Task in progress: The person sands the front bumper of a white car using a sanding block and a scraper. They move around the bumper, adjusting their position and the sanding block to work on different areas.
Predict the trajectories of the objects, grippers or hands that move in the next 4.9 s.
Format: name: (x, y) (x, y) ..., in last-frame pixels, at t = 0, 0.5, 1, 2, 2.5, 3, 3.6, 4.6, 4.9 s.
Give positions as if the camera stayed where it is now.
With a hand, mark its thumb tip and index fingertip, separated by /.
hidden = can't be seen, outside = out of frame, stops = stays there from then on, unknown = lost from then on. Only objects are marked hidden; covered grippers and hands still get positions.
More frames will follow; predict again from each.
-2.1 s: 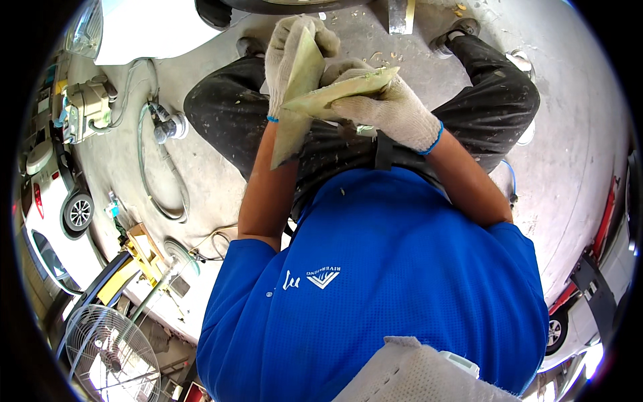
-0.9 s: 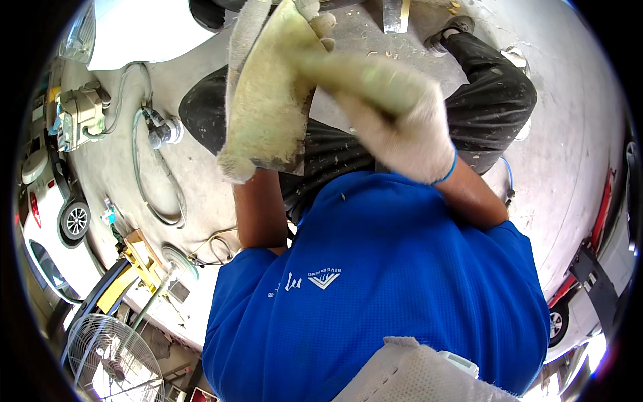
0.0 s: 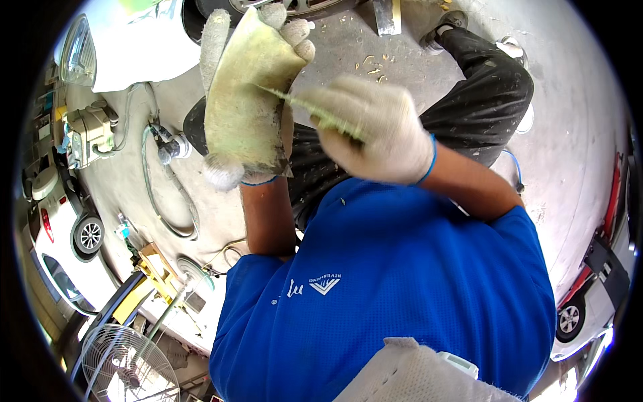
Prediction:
triangular putty knife with wooden handle: (321, 113) (326, 107) (327, 85) (330, 63) (323, 54) (342, 46) (333, 61) (322, 86) (314, 104)
rectangular metal filler spreader: (251, 95) (249, 86) (259, 87) (260, 92) (264, 92) (269, 88) (283, 119) (255, 119) (310, 49)
left hand: (236, 52)/(232, 25) (239, 20)/(267, 9) (282, 45)/(282, 16) (289, 58)/(254, 18) (263, 54)/(264, 14) (269, 64)/(248, 20) (317, 57)/(310, 13) (300, 44)/(295, 6) (323, 36)/outside
right hand: (334, 97)/(311, 78) (333, 103)/(312, 81) (333, 86)/(312, 61) (328, 82)/(308, 60) (326, 67)/(303, 41) (334, 68)/(314, 46) (318, 106)/(281, 80) (308, 95)/(286, 76) (306, 123)/(268, 103)

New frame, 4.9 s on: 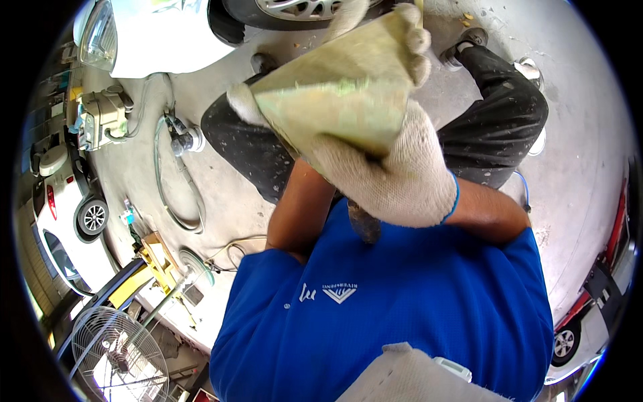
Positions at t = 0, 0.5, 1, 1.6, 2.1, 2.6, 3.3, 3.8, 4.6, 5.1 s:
triangular putty knife with wooden handle: (342, 121) (352, 110) (404, 70) (390, 93) (433, 40) (352, 49) (370, 64) (381, 63) (369, 63) (363, 64)
rectangular metal filler spreader: (337, 62) (326, 60) (317, 94) (327, 103) (334, 61) (389, 84) (396, 98) (404, 104) (386, 96) (377, 92)
left hand: (351, 51)/(341, 10) (342, 49)/(330, 7) (353, 64)/(320, 15) (273, 73)/(316, 56) (318, 95)/(341, 81) (364, 112)/(371, 118) (375, 121)/(383, 112) (387, 125)/(391, 109) (343, 124)/(355, 125) (330, 150)/(334, 143)
right hand: (332, 138)/(298, 115) (341, 120)/(305, 101) (401, 76)/(388, 52) (400, 100)/(388, 87) (451, 30)/(440, 21) (545, 66)/(551, 37) (550, 98)/(559, 61) (546, 94)/(558, 51) (375, 6)/outside (347, 16)/outside

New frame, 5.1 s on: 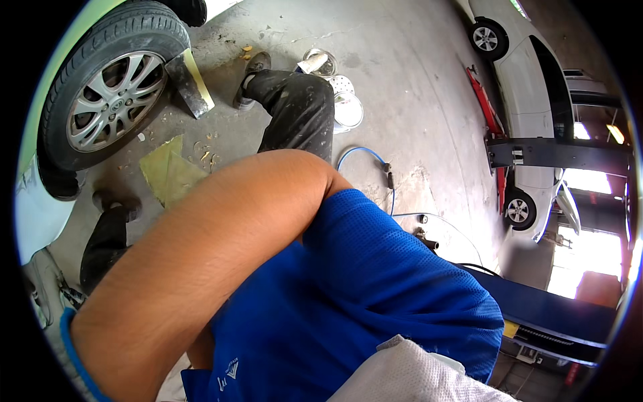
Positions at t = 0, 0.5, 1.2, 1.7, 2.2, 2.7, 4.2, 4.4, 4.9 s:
triangular putty knife with wooden handle: (161, 164) (159, 164) (110, 177) (139, 169) (132, 203) (142, 241) (146, 213) (149, 209) (134, 203)
rectangular metal filler spreader: (183, 181) (183, 181) (148, 172) (172, 132) (179, 183) (187, 230) (188, 215) (177, 208) (183, 205)
left hand: (177, 254)/(179, 245) (175, 239)/(180, 227) (155, 204)/(159, 192) (164, 219)/(139, 204) (164, 226)/(164, 227) (206, 234)/(199, 207) (229, 230)/(217, 201) (238, 230)/(220, 197) (219, 222)/(203, 189)
right hand: (107, 155)/(89, 123) (112, 144)/(95, 123) (180, 116)/(173, 104) (194, 141)/(183, 131) (187, 181)/(180, 177) (185, 227)/(178, 213) (183, 204)/(177, 190) (174, 205)/(168, 189) (176, 197)/(176, 186)

